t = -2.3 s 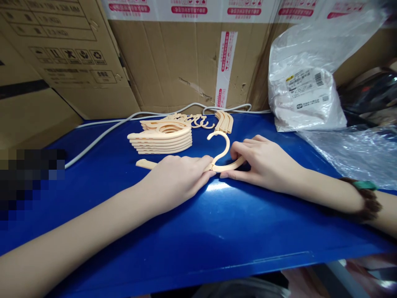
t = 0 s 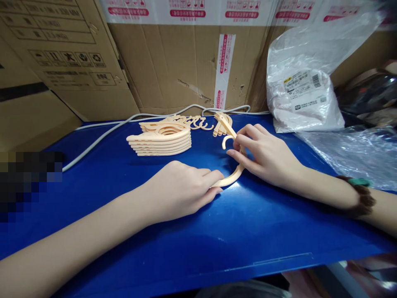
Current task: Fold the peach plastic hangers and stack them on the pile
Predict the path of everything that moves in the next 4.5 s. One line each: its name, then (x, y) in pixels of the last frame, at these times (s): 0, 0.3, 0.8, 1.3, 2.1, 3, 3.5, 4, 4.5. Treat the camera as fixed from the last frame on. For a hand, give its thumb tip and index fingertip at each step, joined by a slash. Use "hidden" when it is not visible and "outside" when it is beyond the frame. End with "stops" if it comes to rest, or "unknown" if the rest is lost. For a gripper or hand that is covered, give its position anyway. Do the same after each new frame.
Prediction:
peach plastic folding hanger with hook: (238, 168) (241, 169) (242, 167) (236, 166) (235, 151) (236, 153) (235, 152) (234, 156) (233, 159)
peach plastic hanger extension arm: hidden hidden hidden hidden hidden (171, 84) (214, 139) (203, 161) (202, 163)
left hand: (219, 189)/(216, 182) (218, 181)/(214, 178) (217, 179)/(218, 177) (206, 150)/(209, 144) (182, 118)/(167, 126) (176, 74)/(172, 82) (219, 140)/(215, 157) (207, 160)/(196, 177) (205, 163)/(198, 176)
right hand: (230, 153)/(237, 153) (237, 151)/(234, 152) (234, 151)/(231, 150) (230, 157)/(228, 156) (225, 176)/(228, 182) (226, 176)/(225, 180) (230, 173)/(231, 178) (232, 177)/(233, 178) (229, 181)/(237, 180)

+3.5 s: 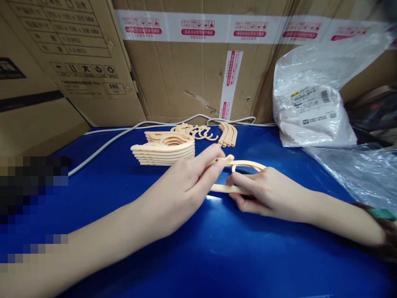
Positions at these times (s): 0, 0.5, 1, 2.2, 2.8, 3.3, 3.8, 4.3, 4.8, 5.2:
peach plastic hanger extension arm: (220, 161) (207, 180) (206, 180) (206, 185) (207, 188) (208, 188) (206, 187) (207, 189) (204, 186) (204, 187)
left hand: (225, 162)/(220, 180) (211, 179)/(199, 195) (209, 182)/(201, 194) (207, 188)/(199, 200) (214, 195)/(198, 197) (210, 196)/(195, 193) (213, 195)/(195, 193) (212, 195)/(193, 193) (211, 188)/(196, 197) (211, 195)/(194, 194)
right hand: (235, 194)/(236, 199) (238, 199)/(238, 199) (234, 202)/(242, 201) (231, 195)/(226, 186) (232, 198)/(227, 192) (233, 197)/(226, 191) (232, 197)/(227, 192) (232, 198)/(228, 195) (234, 195)/(227, 188) (233, 198)/(224, 188)

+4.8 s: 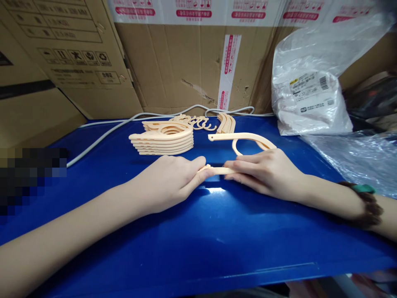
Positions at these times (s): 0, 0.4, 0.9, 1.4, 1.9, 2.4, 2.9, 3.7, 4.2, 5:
peach plastic folding hanger with hook: (238, 152) (237, 153) (237, 156) (237, 156) (235, 158) (232, 160) (235, 158) (235, 158) (233, 156) (232, 161)
peach plastic hanger extension arm: (202, 169) (202, 170) (203, 173) (204, 174) (207, 177) (207, 178) (203, 180) (202, 181) (203, 177) (202, 175)
left hand: (208, 170)/(194, 180) (209, 178)/(193, 177) (206, 178)/(194, 180) (207, 178)/(195, 182) (207, 177)/(195, 180) (209, 178)/(195, 182) (208, 179)/(195, 186) (208, 178)/(197, 185) (209, 175)/(202, 176) (208, 173)/(202, 170)
right hand: (231, 176)/(224, 171) (230, 178)/(221, 171) (231, 180)/(221, 173) (231, 181)/(220, 174) (230, 183)/(219, 176) (229, 185)/(221, 183) (230, 184)/(222, 177) (229, 184)/(222, 178) (228, 179)/(222, 174) (237, 145)/(236, 160)

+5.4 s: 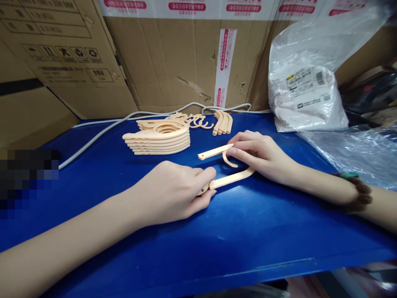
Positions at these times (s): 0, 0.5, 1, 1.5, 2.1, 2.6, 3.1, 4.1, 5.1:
peach plastic folding hanger with hook: (231, 164) (230, 163) (236, 166) (240, 171) (238, 169) (240, 169) (240, 166) (236, 166) (222, 168)
peach plastic hanger extension arm: (202, 190) (181, 176) (191, 181) (197, 201) (209, 171) (218, 171) (230, 180) (217, 177) (213, 170)
left hand: (210, 187)/(202, 190) (217, 188)/(203, 182) (226, 210)/(213, 193) (201, 218)/(216, 211) (201, 192)/(212, 201) (201, 177)/(218, 188) (226, 197)/(218, 180) (219, 186)/(221, 178) (211, 172)/(210, 174)
right hand: (229, 153)/(224, 160) (228, 153)/(225, 159) (229, 152)/(224, 153) (230, 152)/(222, 152) (232, 151)/(221, 149) (232, 151)/(223, 148) (236, 147)/(227, 147) (237, 149)/(224, 149) (225, 173)/(222, 168)

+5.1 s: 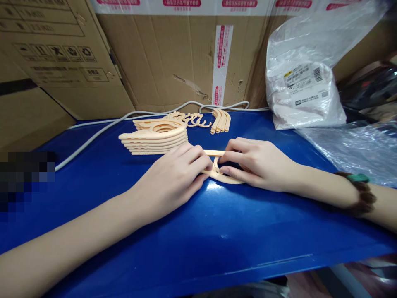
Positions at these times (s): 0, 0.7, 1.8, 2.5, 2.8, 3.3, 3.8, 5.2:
peach plastic folding hanger with hook: (220, 167) (219, 172) (206, 179) (201, 182) (200, 181) (198, 182) (198, 182) (201, 178)
left hand: (208, 171)/(207, 173) (207, 173)/(205, 173) (202, 172)/(201, 173) (196, 168)/(196, 170) (195, 165)/(195, 169) (195, 164)/(192, 168) (195, 165)/(194, 167) (197, 161)/(196, 166)
right hand: (222, 172)/(220, 167) (227, 204)/(226, 173) (221, 182)/(222, 174) (223, 132)/(222, 129) (193, 102)/(187, 96) (165, 120)/(163, 117) (169, 120)/(162, 119) (248, 122)/(237, 123)

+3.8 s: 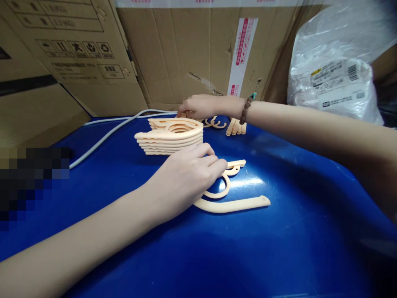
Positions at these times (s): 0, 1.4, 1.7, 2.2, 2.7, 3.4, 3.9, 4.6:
peach plastic folding hanger with hook: (221, 190) (225, 186) (242, 189) (249, 189) (248, 177) (243, 177) stops
peach plastic hanger extension arm: hidden (274, 125) (293, 142) (305, 171) (273, 157) (281, 169) (285, 173) (281, 179)
left hand: (218, 171)/(216, 173) (222, 167)/(219, 172) (246, 181)/(243, 175) (261, 211)/(255, 206) (257, 189)/(245, 196) (256, 185)/(250, 186) (257, 191)/(259, 185) (259, 195)/(254, 196)
right hand: (185, 119)/(177, 118) (291, 125)/(276, 126) (307, 138)/(291, 143) (293, 151)/(291, 161) (278, 163)/(260, 161) (279, 173)/(286, 188) (273, 182)/(273, 192) (279, 191)/(264, 180)

